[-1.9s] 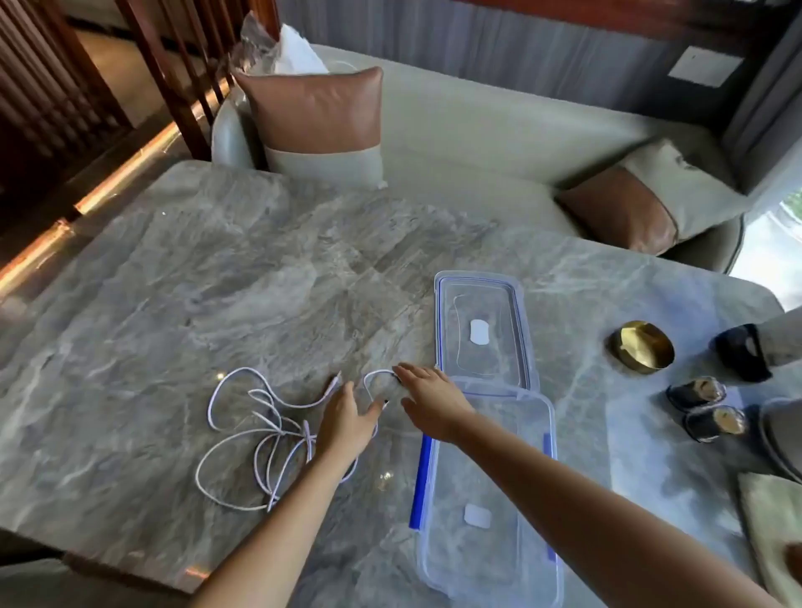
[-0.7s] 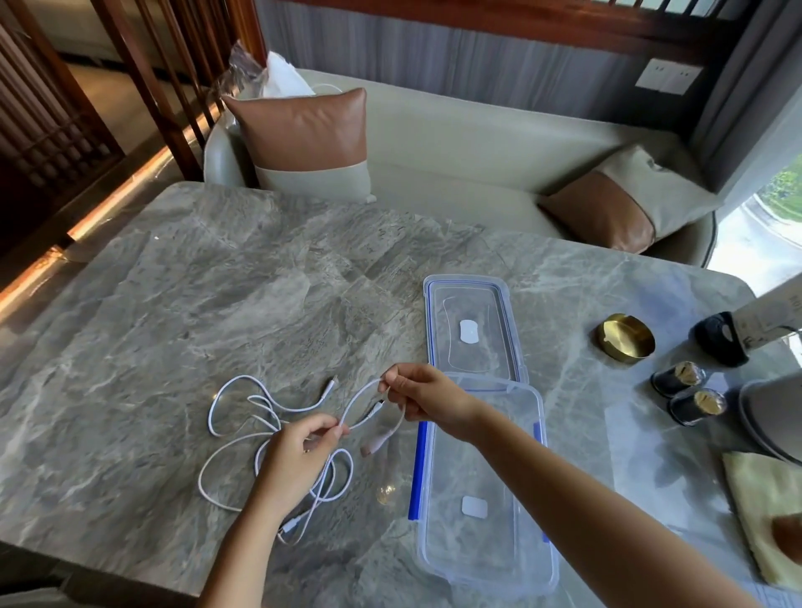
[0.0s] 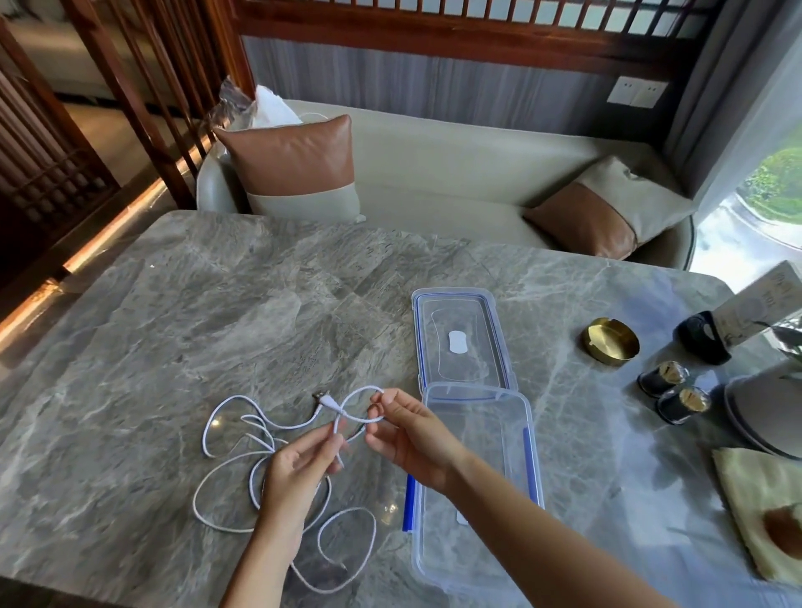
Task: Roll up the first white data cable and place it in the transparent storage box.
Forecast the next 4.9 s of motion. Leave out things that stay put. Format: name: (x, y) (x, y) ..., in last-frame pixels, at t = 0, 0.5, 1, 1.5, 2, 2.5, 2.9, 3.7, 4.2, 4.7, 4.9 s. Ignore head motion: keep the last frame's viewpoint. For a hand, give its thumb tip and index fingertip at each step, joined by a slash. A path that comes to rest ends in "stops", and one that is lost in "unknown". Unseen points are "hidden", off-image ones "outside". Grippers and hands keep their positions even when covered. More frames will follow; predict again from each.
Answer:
white USB data cable: (352, 414) (341, 413) (336, 393) (345, 414) (358, 432) (378, 426) (370, 414) (339, 401) (353, 417) (362, 428) (367, 444)
left hand: (337, 438)/(341, 421) (329, 420)/(338, 410) (333, 401)/(340, 402) (334, 422)/(342, 429) (331, 440)/(344, 439) (353, 424)/(357, 430) (360, 432)/(373, 429) (347, 402)/(350, 409) (348, 418)/(359, 417) (351, 437)/(363, 437) (327, 421)/(342, 390)
right hand: (375, 398)/(373, 402) (355, 413)/(351, 419) (345, 417)/(328, 424) (357, 404)/(350, 389) (374, 431)/(367, 428) (399, 419)/(382, 410) (383, 412)/(373, 402) (369, 406)/(351, 464) (369, 410)/(354, 410) (372, 431)/(361, 429) (381, 441)/(364, 435)

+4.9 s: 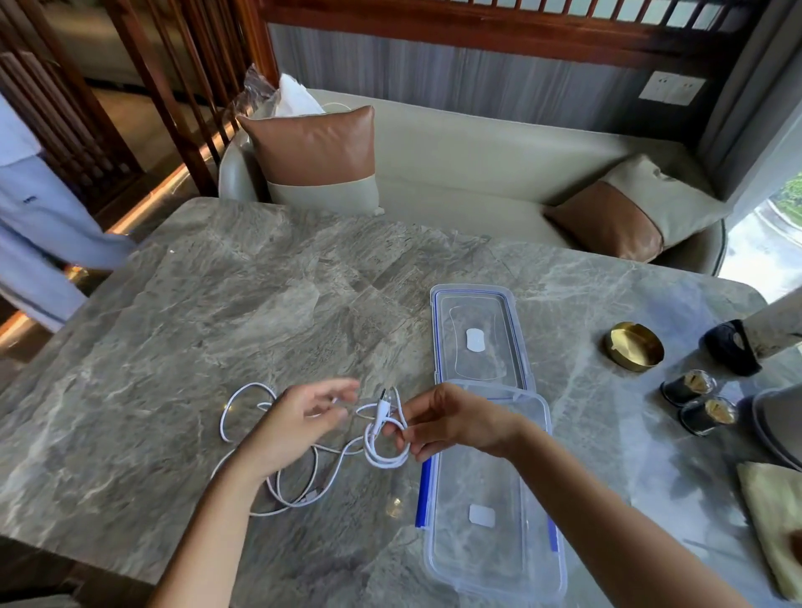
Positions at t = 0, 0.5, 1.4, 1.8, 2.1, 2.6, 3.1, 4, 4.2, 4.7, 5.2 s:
white USB data cable: (386, 439) (417, 427) (398, 400) (393, 397) (373, 373) (388, 399) (394, 418) (408, 390) (404, 387) (371, 384) (373, 403)
left hand: (347, 413)/(363, 384) (390, 409)/(389, 414) (386, 411)/(389, 393) (387, 397)/(391, 398) (370, 379)/(374, 391) (379, 407)/(388, 410) (376, 420)/(381, 390) (392, 406)/(401, 400) (395, 399)/(403, 397) (363, 390)/(375, 393) (360, 411)/(369, 415)
right hand: (401, 437)/(383, 430) (436, 421)/(422, 420) (410, 403)/(401, 397) (403, 409)/(394, 399) (397, 395)/(381, 431) (399, 396)/(389, 401) (407, 428)/(401, 426) (415, 393)/(418, 396) (411, 397)/(408, 396) (396, 407)/(377, 455) (396, 391)/(377, 395)

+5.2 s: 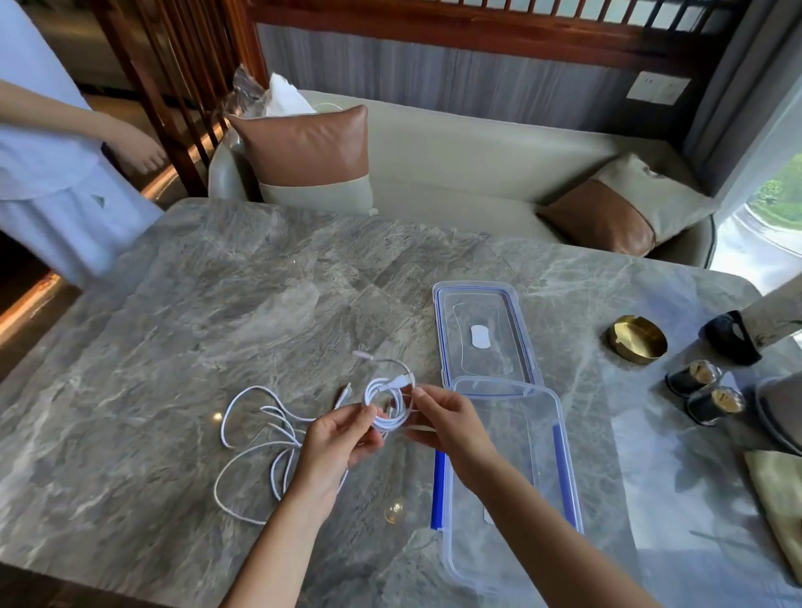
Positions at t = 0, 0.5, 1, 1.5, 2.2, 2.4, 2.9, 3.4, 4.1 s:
white USB data cable: (387, 401) (394, 423) (401, 421) (395, 401) (388, 407) (391, 411) (402, 421) (424, 425) (439, 411)
left hand: (374, 410)/(383, 414) (381, 426)/(388, 432) (375, 409)/(377, 413) (379, 403)/(373, 405) (382, 392)/(392, 401) (385, 396)/(394, 415) (400, 422)/(410, 411) (419, 427)/(424, 426) (427, 402)/(435, 415)
right hand: (410, 389)/(391, 393) (399, 419)/(389, 419) (408, 414)/(398, 414) (406, 395)/(399, 400) (389, 417)/(383, 409) (390, 422)/(388, 413) (400, 426)/(399, 419) (434, 420)/(428, 414) (460, 394)/(454, 401)

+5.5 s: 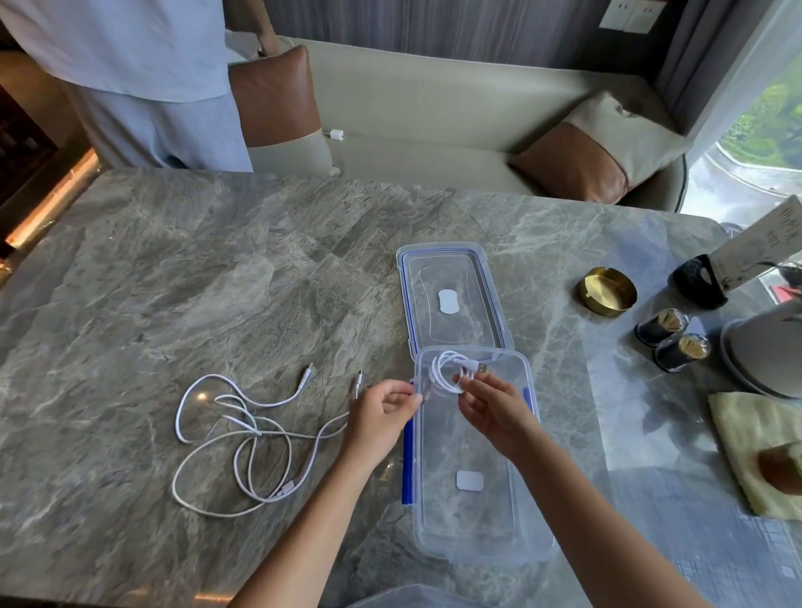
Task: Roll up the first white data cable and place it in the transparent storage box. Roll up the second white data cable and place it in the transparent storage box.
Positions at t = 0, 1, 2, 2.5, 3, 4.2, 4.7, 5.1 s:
white USB data cable: (451, 371) (437, 387) stops
white data cable with slim plugs: (273, 458) (273, 458) (324, 434) (325, 425) (306, 387) (302, 378) (294, 369) (285, 366)
white data cable: (215, 421) (215, 421) (215, 421) (215, 421) (215, 421) (198, 427) (176, 438) (160, 452)
left hand: (418, 394)/(416, 390) (421, 409)/(413, 399) (342, 438)/(338, 422) (326, 436)/(323, 435) (298, 417)/(296, 417) (290, 380)/(298, 378) (277, 376)/(275, 373) (273, 373)/(272, 373)
right hand: (459, 382)/(459, 378) (448, 393)/(450, 387) (364, 408)/(340, 406) (348, 407)/(342, 409) (332, 368)/(325, 377) (304, 389)/(305, 388) (298, 386)/(286, 421) (303, 380)/(282, 394)

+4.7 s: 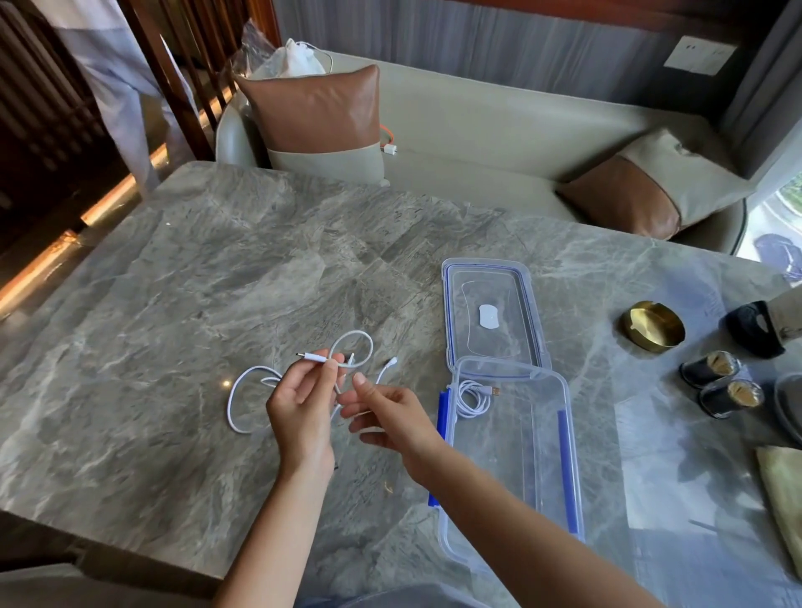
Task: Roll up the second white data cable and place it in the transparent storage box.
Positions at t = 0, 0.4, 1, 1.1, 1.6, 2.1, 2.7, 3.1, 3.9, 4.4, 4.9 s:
white data cable with slim plugs: (350, 355) (342, 351) (352, 369) (348, 374) (349, 396) (365, 385) (366, 377) (358, 363) (353, 377) (358, 371) (368, 402)
white data cable: (253, 396) (251, 401) (345, 430) (339, 443) stops
left hand: (331, 360)/(331, 357) (328, 357)/(329, 356) (334, 372)/(335, 355) (330, 375)/(333, 359) (346, 378)/(355, 337) (339, 388)/(348, 379) (353, 387)/(370, 380) (347, 365)/(357, 369) (340, 378)/(358, 377) (345, 373)/(357, 359) (348, 363)/(362, 330)
right hand: (351, 371)/(334, 403) (354, 367)/(332, 378) (364, 366)/(357, 350) (365, 374)/(353, 368) (366, 393)/(349, 381) (385, 382)/(372, 367) (378, 375)/(369, 356) (370, 375)/(364, 349) (368, 372)/(352, 376) (356, 386)/(352, 395) (378, 403)/(377, 415)

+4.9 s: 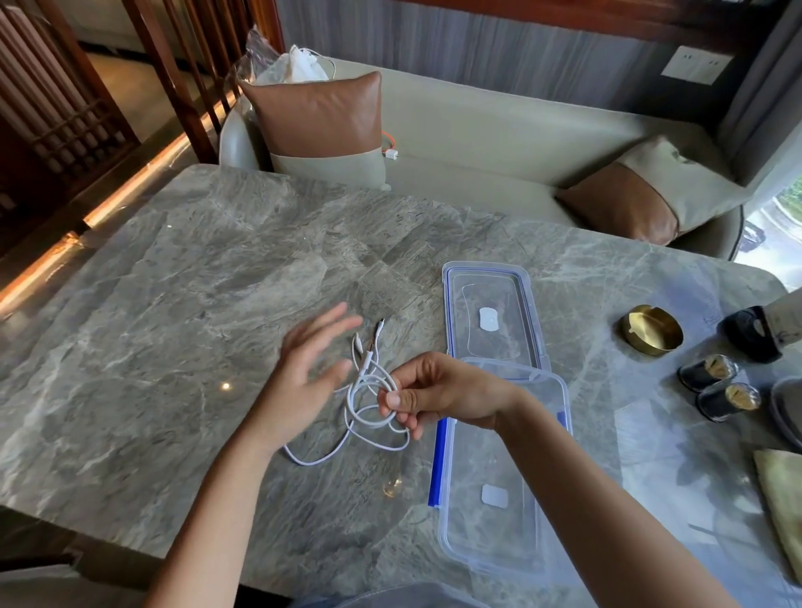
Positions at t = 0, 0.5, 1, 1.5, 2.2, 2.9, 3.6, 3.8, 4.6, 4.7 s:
white data cable with slim plugs: (371, 399) (386, 380) (375, 368) (363, 345) (375, 370) (390, 391) (417, 388) (411, 383) (396, 373) (392, 366)
left hand: (352, 361)/(366, 329) (362, 372)/(384, 378) (353, 363)/(374, 379) (340, 347)/(361, 352) (352, 365)/(373, 370) (374, 387)/(390, 394) (389, 377)/(397, 393) (387, 386)/(398, 371) (378, 374)/(395, 378) (374, 368)/(391, 373)
right hand: (381, 400)/(380, 412) (395, 386)/(395, 392) (382, 373)/(379, 377) (357, 402)/(337, 420) (384, 370)/(383, 383) (401, 394)/(406, 410) (428, 387)/(432, 398) (423, 384)/(425, 394) (410, 369)/(406, 385) (407, 362)/(406, 368)

